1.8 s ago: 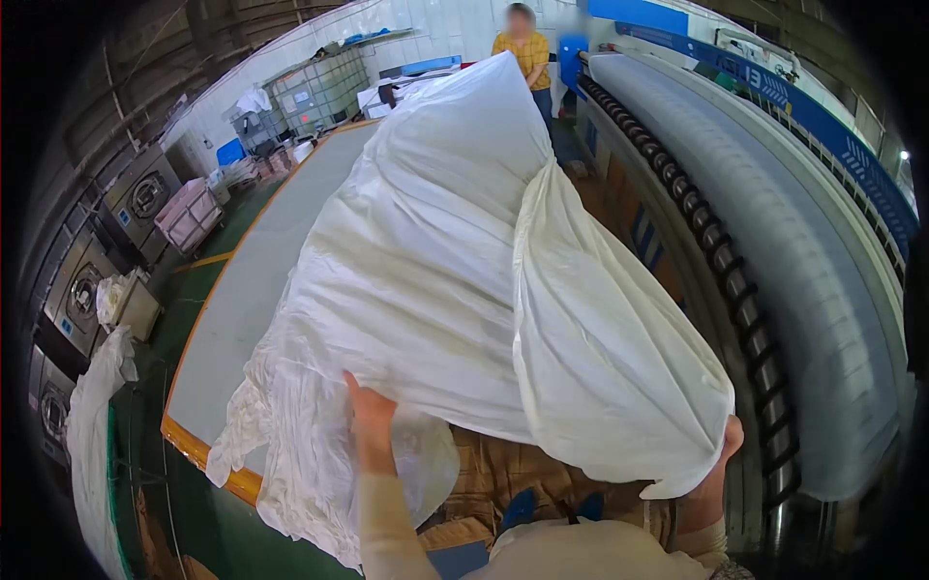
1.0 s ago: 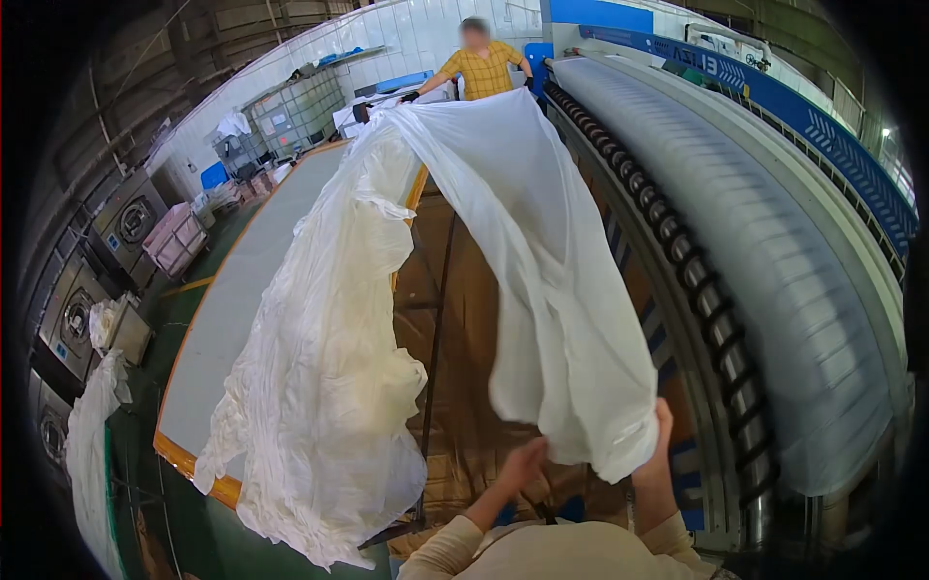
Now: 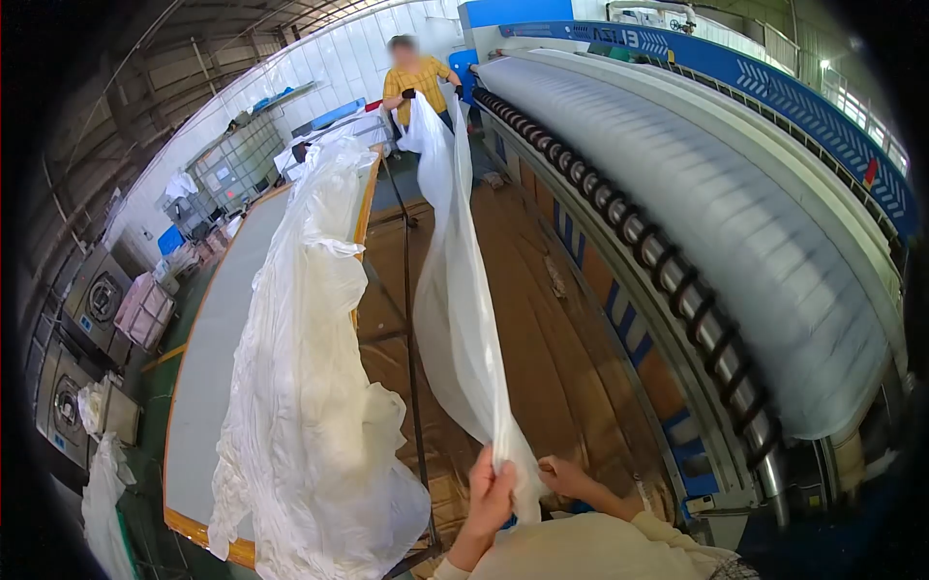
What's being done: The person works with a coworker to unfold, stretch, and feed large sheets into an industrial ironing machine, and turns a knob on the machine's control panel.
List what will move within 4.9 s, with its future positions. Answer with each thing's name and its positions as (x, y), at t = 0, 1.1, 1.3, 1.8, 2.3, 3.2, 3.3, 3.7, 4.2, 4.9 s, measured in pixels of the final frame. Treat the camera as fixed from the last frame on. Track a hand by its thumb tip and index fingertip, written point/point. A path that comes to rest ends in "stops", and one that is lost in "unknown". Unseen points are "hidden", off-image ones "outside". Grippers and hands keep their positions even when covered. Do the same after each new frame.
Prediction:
white bed sheet: (457, 297) (516, 315) (524, 326) (524, 329) (494, 351) (503, 320) (500, 307) (499, 317) (510, 328) (507, 323)
left hand: (507, 460)/(511, 447) (516, 462)/(508, 443) (529, 451)/(523, 439) (500, 492)/(497, 477) (436, 480)/(439, 462) (493, 525)/(488, 526) stops
right hand: (543, 474)/(543, 465) (590, 438)/(578, 428) (625, 444)/(603, 435) (605, 439)/(601, 444) (599, 454)/(592, 451) (570, 465)/(574, 461) (545, 472)/(546, 470) (556, 485)/(546, 476) (585, 483)/(580, 473) (574, 479)/(567, 478)

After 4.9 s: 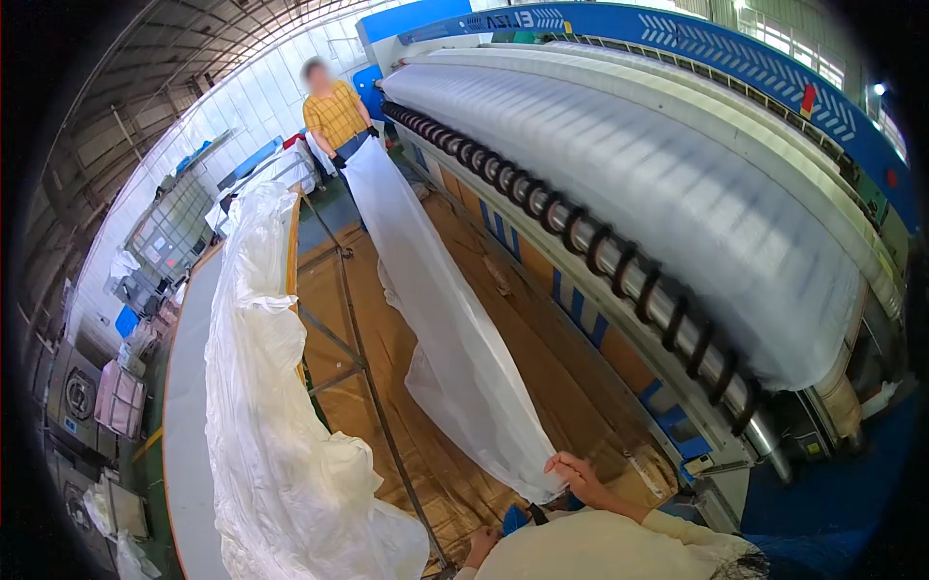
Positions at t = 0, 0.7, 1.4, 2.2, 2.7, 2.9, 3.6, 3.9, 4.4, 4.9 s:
white bed sheet: (447, 333) (484, 355) (537, 260) (603, 154) stops
white bed sheet: hidden hidden hidden (287, 436) (252, 435) (316, 430) (315, 432) (320, 426) (382, 380) (447, 341)
left hand: (498, 528)/(494, 531) (501, 522)/(496, 527) (491, 497)/(489, 498) (310, 570)/(305, 574) (224, 497)/(227, 485) (398, 404)/(403, 404) (389, 415)/(391, 403) (365, 447)/(358, 441) (332, 465)/(327, 462) (377, 510)/(354, 487)
right hand: (561, 469)/(553, 471) (669, 444)/(664, 433) (806, 243)/(811, 235) (667, 362)/(665, 359) (536, 443)/(524, 433) (502, 469)/(489, 458) (447, 453)/(439, 414) (462, 408)/(449, 386) (577, 311)/(565, 296) (709, 286)/(690, 261)

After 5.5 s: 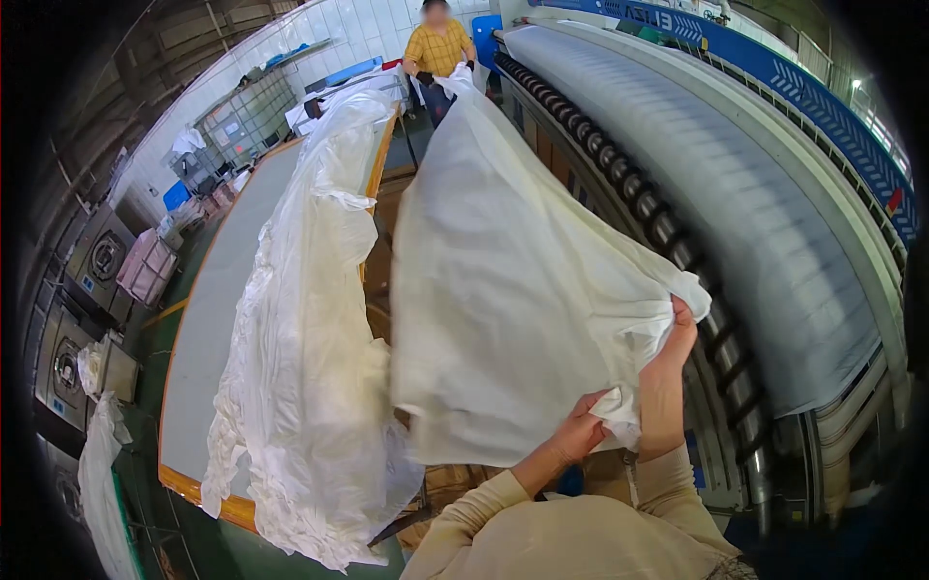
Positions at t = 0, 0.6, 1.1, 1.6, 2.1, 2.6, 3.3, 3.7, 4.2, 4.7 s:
white bed sheet: (508, 297) (558, 277) (533, 287) (526, 259) (520, 263) (503, 290) (514, 278) (514, 278) (516, 271) (516, 269)
left hand: (599, 402)/(609, 390) (521, 471)/(517, 455) (482, 388)/(490, 390) (572, 419)/(563, 413) (530, 435)/(518, 419) (459, 430)/(454, 427) (489, 474)/(483, 464) (493, 471)/(487, 464) stops
right hand: (673, 300)/(662, 280) (657, 342)/(644, 327) (613, 363)/(601, 354) (571, 391)/(556, 393) (525, 391)/(515, 388) (566, 431)/(561, 429) (551, 422)/(551, 434) (564, 418)/(562, 432) (568, 417)/(566, 429) (573, 417)/(570, 428)

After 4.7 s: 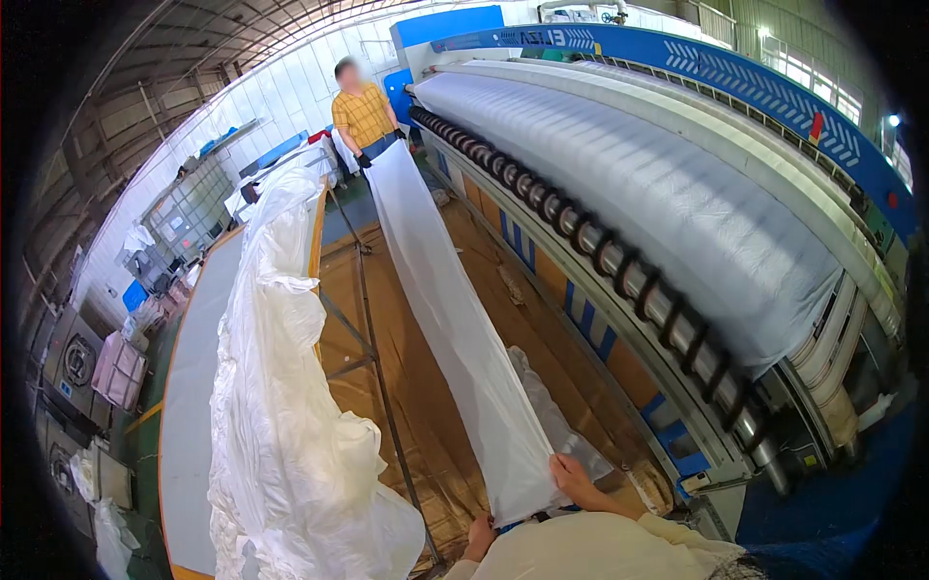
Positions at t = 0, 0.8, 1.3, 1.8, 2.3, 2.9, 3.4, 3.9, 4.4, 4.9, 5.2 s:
white bed sheet: (462, 333) (469, 336) (468, 339) (527, 345) (572, 283) (577, 242) (622, 197) stops
white bed sheet with label: hidden hidden hidden hidden hidden (296, 426) (302, 407) (386, 371) (404, 351) (442, 294) (434, 293)
left hand: (495, 528)/(491, 519) (495, 526)/(492, 518) (496, 525)/(495, 517) (584, 512)/(577, 505) (546, 485)/(542, 482) (296, 545)/(286, 547) (393, 477)/(380, 479) (384, 498)/(337, 488) (373, 451)/(324, 443) (485, 422)/(485, 412) (547, 421)/(549, 414)
right hand: (554, 461)/(554, 471) (557, 459)/(557, 469) (562, 458)/(561, 466) (690, 417)/(692, 420) (813, 281)/(816, 272) (710, 331)/(709, 320) (519, 488)/(509, 452) (600, 371)/(584, 356) (646, 364)/(615, 356) (646, 339)/(621, 332) (609, 357)/(586, 352)

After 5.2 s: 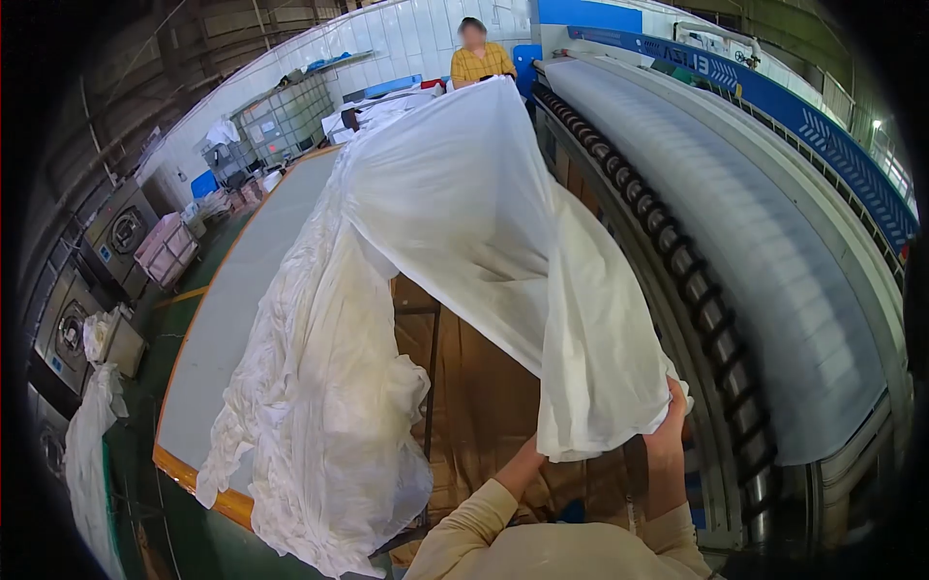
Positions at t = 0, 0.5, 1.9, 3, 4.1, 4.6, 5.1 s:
white bed sheet with label: (523, 261) (510, 277) (523, 275) (527, 307) (537, 319) stops
left hand: (583, 420)/(586, 414) (573, 459)/(574, 453) (538, 390)/(532, 410) (533, 449)/(526, 435) (461, 487)/(459, 483) (472, 495)/(471, 493) (475, 496)/(477, 489)
right hand: (668, 377)/(649, 366) (596, 423)/(584, 418) (546, 469)/(562, 422) (521, 444)/(512, 417) (580, 451)/(566, 454) (559, 478)/(560, 486) (564, 479)/(568, 489)

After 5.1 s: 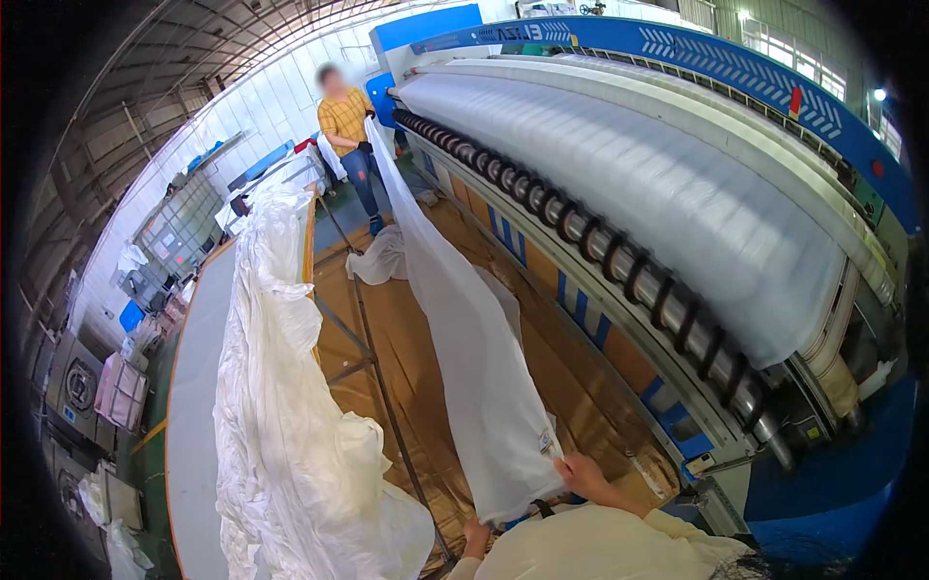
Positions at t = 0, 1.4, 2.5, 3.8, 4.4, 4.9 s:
white bed sheet with label: (467, 333) (472, 337) (525, 351) (635, 169) stops
white bed sheet: hidden hidden hidden (296, 393) (356, 371) (369, 370)
left hand: (489, 515)/(487, 508) (493, 517)/(492, 516) (553, 505)/(550, 501) (370, 516)/(367, 518) (445, 433)/(453, 444) (466, 456)/(468, 456)
right hand: (557, 462)/(566, 470) (553, 474)/(558, 476) (727, 396)/(729, 405) (612, 386)/(609, 383) (558, 430)/(557, 430) (547, 464)/(539, 462)

